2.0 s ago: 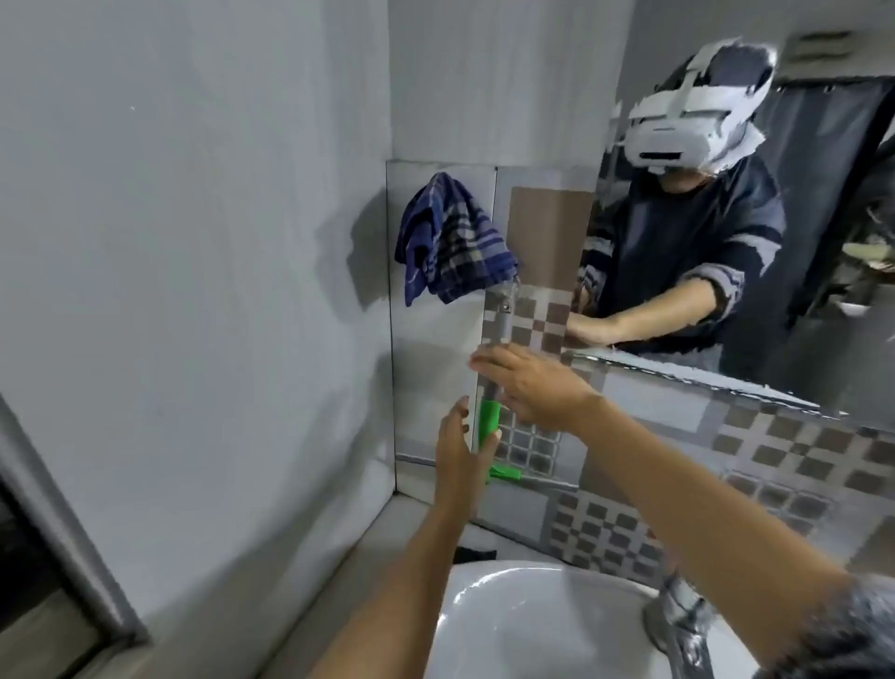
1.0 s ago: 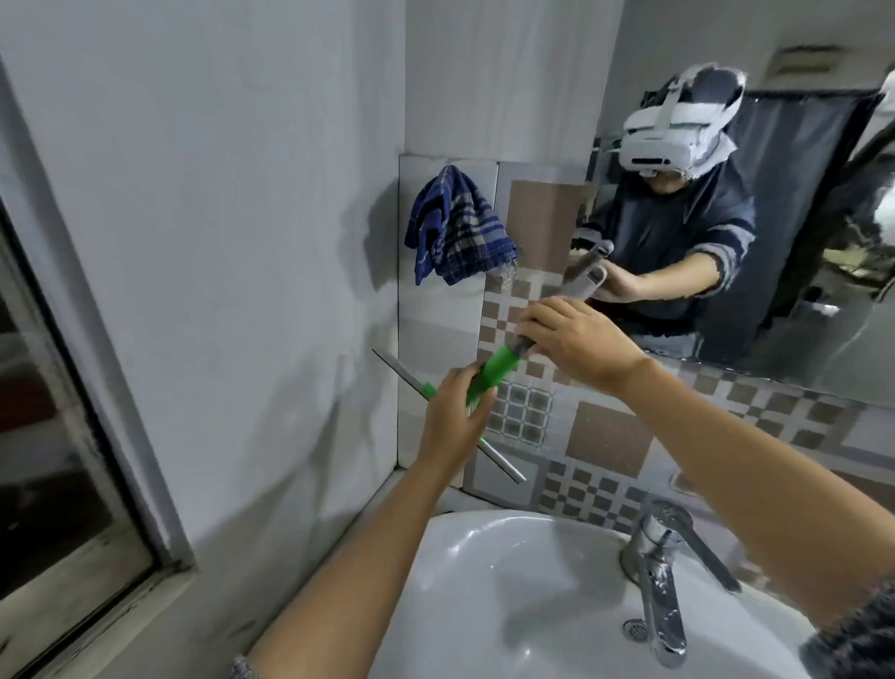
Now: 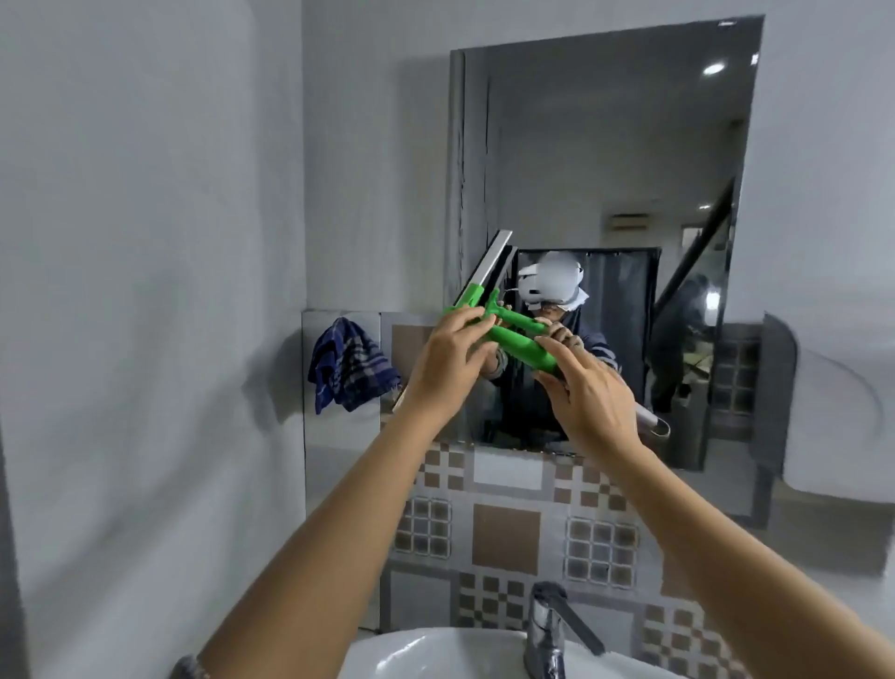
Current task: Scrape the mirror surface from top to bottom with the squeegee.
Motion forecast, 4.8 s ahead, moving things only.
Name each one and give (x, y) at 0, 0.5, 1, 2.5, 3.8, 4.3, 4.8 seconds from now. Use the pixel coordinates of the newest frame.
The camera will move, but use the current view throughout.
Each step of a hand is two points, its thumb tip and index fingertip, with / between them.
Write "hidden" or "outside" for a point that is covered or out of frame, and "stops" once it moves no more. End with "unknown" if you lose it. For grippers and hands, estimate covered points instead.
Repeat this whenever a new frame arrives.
green squeegee with gray handle: (523, 349) (515, 176) (501, 144) (627, 142) (648, 234) (589, 261) (536, 261)
left hand: (490, 343)/(490, 311) (494, 305)/(466, 277) (491, 337)/(454, 301) (492, 338)/(451, 299) (483, 340)/(449, 285) (475, 345)/(449, 285) (481, 339)/(458, 279)
right hand: (536, 373)/(541, 337) (540, 187)/(537, 159) (525, 150)/(519, 121) (660, 153)/(651, 121) (633, 261)/(656, 258) (563, 268)/(591, 277) (511, 270)/(549, 269)

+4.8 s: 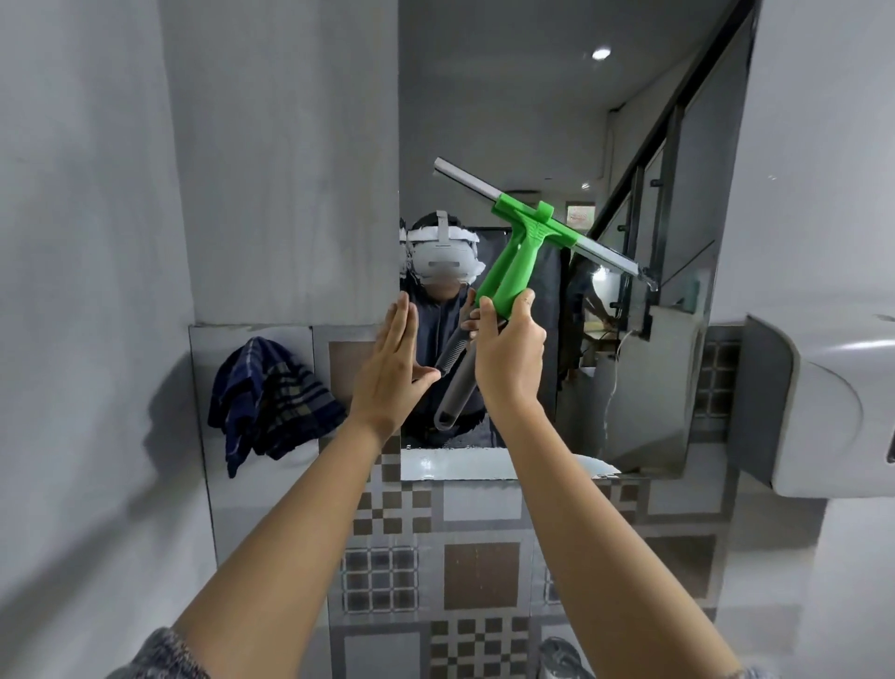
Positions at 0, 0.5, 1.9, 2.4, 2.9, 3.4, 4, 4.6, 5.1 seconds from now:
green squeegee with gray handle: (513, 280) (479, 290) (615, 322) (643, 364) (611, 387) (569, 395) (510, 389) (475, 381) (482, 388)
left hand: (441, 373)/(409, 301) (425, 386)/(398, 323) (428, 389)/(402, 334) (434, 391)/(405, 335) (432, 394)/(404, 338) (427, 400)/(404, 342) (412, 405)/(398, 349) (412, 416)/(397, 363) (413, 415)/(398, 367)
right hand: (486, 293)/(525, 288) (473, 321)/(505, 294) (639, 347)/(638, 308) (645, 396)/(659, 356) (600, 416)/(621, 395) (544, 404)/(545, 413) (486, 396)/(507, 394) (448, 396)/(486, 384) (463, 416)/(502, 389)

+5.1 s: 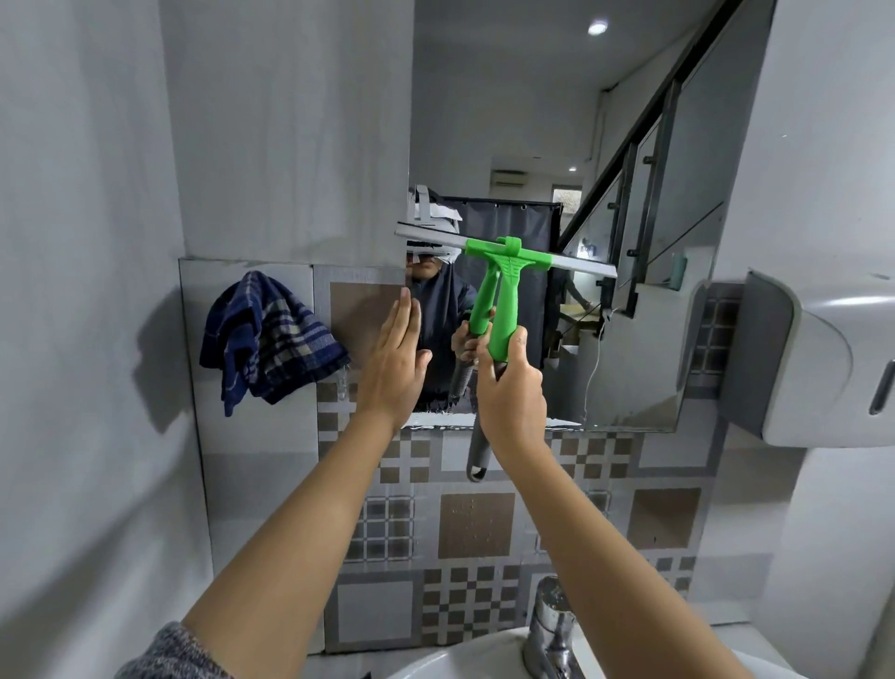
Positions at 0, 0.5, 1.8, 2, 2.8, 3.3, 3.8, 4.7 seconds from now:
green squeegee with gray handle: (503, 321) (530, 316) (642, 350) (646, 361) (627, 425) (593, 432) (540, 426) (488, 433)
left hand: (427, 349)/(415, 298) (427, 362)/(413, 313) (439, 302)/(417, 252) (443, 276)/(420, 223) (444, 273)/(421, 220) (439, 283)/(420, 222) (428, 288)/(419, 227) (416, 286)/(417, 234)
right hand: (484, 346)/(523, 324) (524, 351)/(550, 316) (648, 384)/(664, 343) (648, 396)/(668, 357) (610, 441)/(613, 443) (569, 436)/(566, 446) (513, 429)/(512, 437) (464, 453)/(481, 444)

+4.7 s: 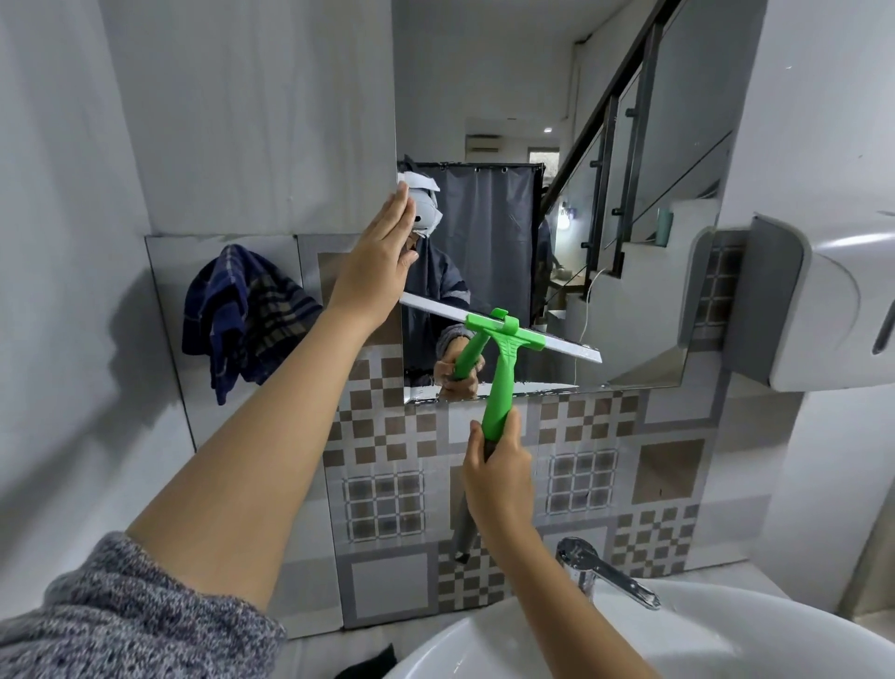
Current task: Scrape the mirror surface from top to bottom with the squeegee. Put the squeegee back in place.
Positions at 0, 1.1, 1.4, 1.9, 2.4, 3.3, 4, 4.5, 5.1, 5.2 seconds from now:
green squeegee with gray handle: (498, 402) (547, 386) (585, 390) (643, 413) (664, 439) (675, 484) (669, 433) (535, 422) (380, 458) (366, 474)
left hand: (411, 252)/(409, 194) (414, 308)/(394, 261) (426, 316)/(399, 270) (431, 324)/(402, 279) (431, 324)/(402, 279) (432, 335)/(404, 289) (604, 426)/(605, 378) (475, 438)/(466, 395) (373, 488)/(351, 453) (368, 508)/(342, 468)
right hand: (474, 424)/(491, 413) (558, 425)/(559, 382) (595, 421)/(590, 378) (647, 454)/(653, 413) (658, 464)/(667, 435) (671, 510)/(679, 484) (655, 449)/(637, 390) (535, 420)/(522, 377) (379, 418)/(423, 356) (367, 440)/(403, 374)

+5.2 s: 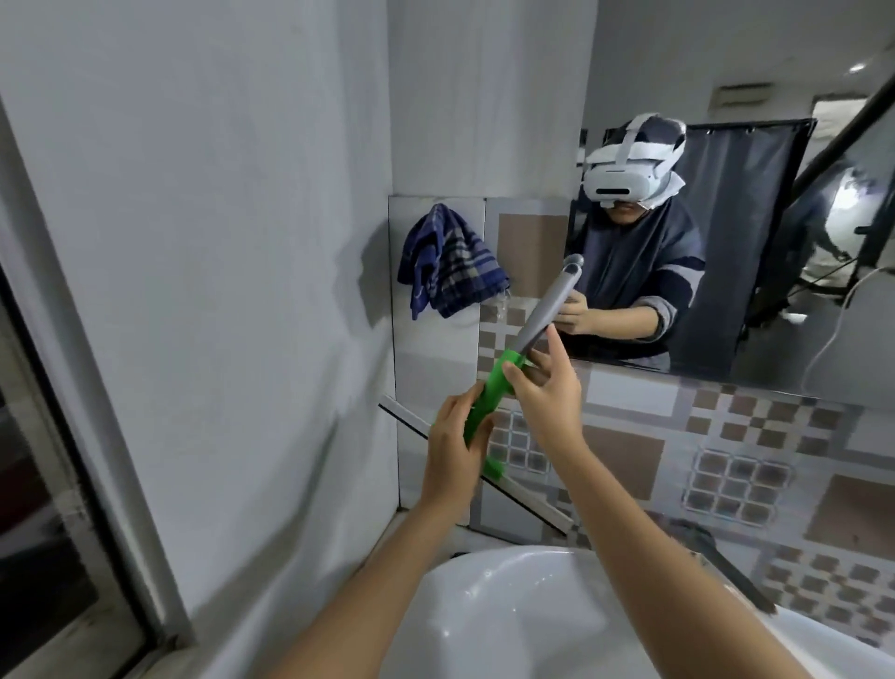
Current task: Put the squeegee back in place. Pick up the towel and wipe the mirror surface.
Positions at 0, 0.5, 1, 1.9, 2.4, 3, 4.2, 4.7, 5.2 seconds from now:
green squeegee with gray handle: (496, 384) (478, 428) (481, 437) (491, 439) (496, 456) (496, 456) (496, 456) hidden hidden
blue plaid towel: (447, 260) (447, 260) (447, 260) (447, 260) (454, 263) (449, 257) (780, 314) (822, 203) (801, 32)
left hand: (495, 414)/(483, 381) (477, 454)/(469, 409) (482, 457)/(475, 417) (488, 447)/(483, 413) (438, 244)/(410, 219) (409, 197)/(414, 186) (783, 209)/(797, 168) (850, 86)/(868, 58) outside
right hand: (505, 365)/(546, 322) (478, 410)/(506, 360) (476, 415)/(499, 366) (493, 407)/(505, 365) (484, 233)/(481, 199) (446, 192)/(434, 190) outside outside outside

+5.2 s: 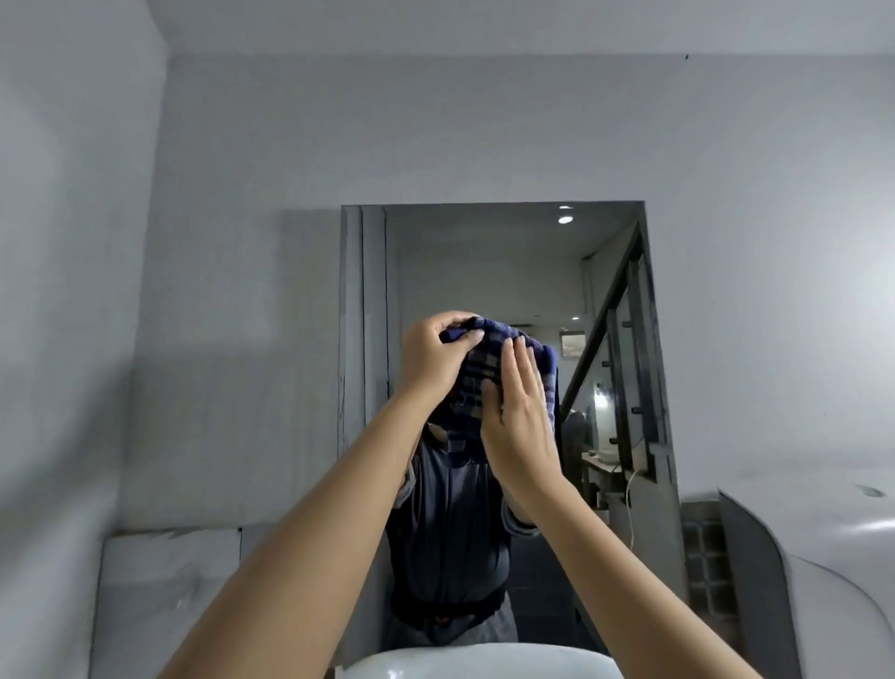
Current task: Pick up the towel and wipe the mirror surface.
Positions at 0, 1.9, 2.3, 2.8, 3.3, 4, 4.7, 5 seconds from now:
blue plaid towel: (492, 385) (594, 264) (575, 301) (449, 306) (413, 328) (610, 343) (528, 390) (457, 379)
left hand: (479, 329)/(479, 318) (375, 372)/(357, 332) (382, 404)/(350, 364) (379, 444)/(347, 400) (378, 446)/(343, 400) (382, 447)/(346, 401) (380, 486)/(342, 436) (375, 498)/(340, 448)
right hand: (491, 376)/(509, 332) (562, 247)/(590, 208) (552, 279)/(594, 251) (412, 296)/(440, 255) (372, 343)/(366, 297) (580, 333)/(605, 293) (498, 373)/(542, 343) (419, 375)/(450, 331)

